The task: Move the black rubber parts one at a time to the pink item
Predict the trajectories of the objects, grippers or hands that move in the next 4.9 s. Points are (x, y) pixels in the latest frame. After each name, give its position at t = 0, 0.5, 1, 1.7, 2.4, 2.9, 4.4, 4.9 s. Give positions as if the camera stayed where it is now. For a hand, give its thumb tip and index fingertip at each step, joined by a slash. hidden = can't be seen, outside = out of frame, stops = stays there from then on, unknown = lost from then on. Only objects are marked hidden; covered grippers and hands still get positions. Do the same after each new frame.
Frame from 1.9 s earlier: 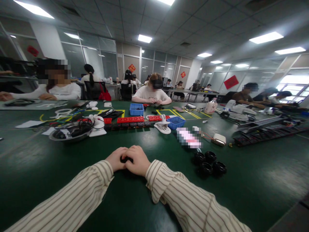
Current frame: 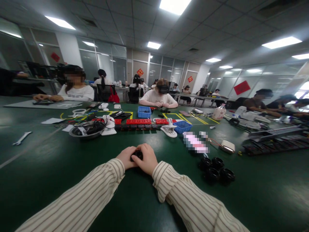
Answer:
right hand: (134, 157)/(136, 151) (137, 158)/(134, 162) (133, 155)/(137, 152) (134, 155)/(135, 151) (136, 157)/(133, 155) (137, 158)/(133, 158) (136, 157)/(134, 158) (133, 155)/(137, 153)

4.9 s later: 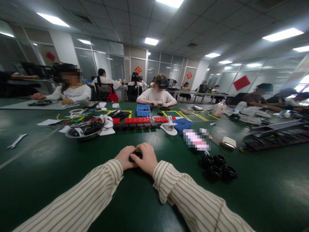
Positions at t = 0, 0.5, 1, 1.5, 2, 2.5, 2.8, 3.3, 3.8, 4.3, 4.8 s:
right hand: (132, 155)/(136, 152) (136, 158)/(132, 155) (133, 159)/(134, 158) (132, 157)/(135, 153) (134, 160)/(131, 160) (132, 157)/(135, 156) (135, 160)/(131, 160) (131, 157)/(134, 154) (134, 155)/(135, 150) (135, 156)/(134, 153) (133, 155)/(136, 152)

